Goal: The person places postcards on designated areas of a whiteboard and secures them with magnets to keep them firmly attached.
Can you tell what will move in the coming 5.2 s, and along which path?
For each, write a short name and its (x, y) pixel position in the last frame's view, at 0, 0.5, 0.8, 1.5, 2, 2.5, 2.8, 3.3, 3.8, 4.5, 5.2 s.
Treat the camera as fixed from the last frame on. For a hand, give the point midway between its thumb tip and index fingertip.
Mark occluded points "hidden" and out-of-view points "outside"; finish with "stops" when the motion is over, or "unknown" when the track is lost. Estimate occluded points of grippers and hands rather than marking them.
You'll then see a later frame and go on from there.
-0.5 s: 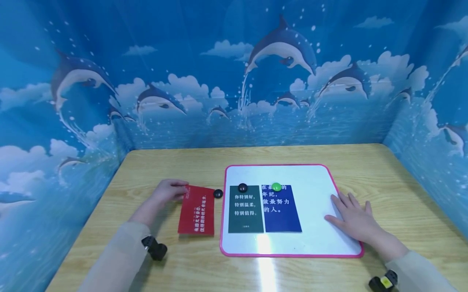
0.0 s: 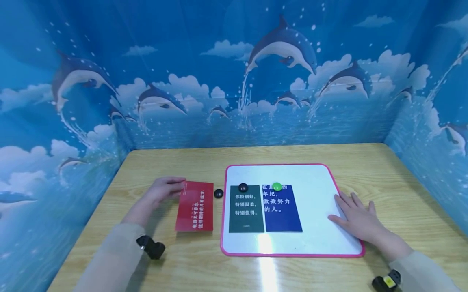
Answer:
red postcard: (195, 206) (209, 202) (225, 199) (275, 201) (302, 203) (313, 205) (316, 205) stops
left hand: (183, 182) (197, 178) (210, 174) (259, 174) (286, 176) (296, 181) (298, 180) (299, 180) (297, 179) (263, 172) (222, 182)
right hand: (331, 206) (338, 205) stops

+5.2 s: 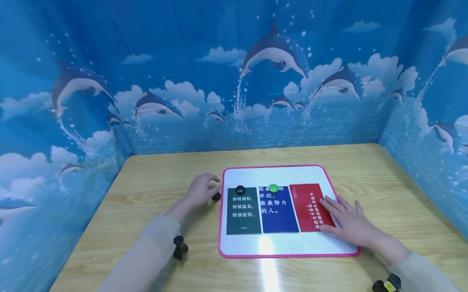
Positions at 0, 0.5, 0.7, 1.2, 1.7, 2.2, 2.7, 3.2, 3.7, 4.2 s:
round black magnet: (216, 196) (216, 196) (216, 196) (216, 194) (238, 180) (278, 178) (296, 180) (305, 181) (306, 184) (306, 187)
left hand: (219, 184) (215, 194) (216, 196) (216, 195) (238, 181) (278, 180) (296, 179) (305, 180) (306, 183) (305, 185)

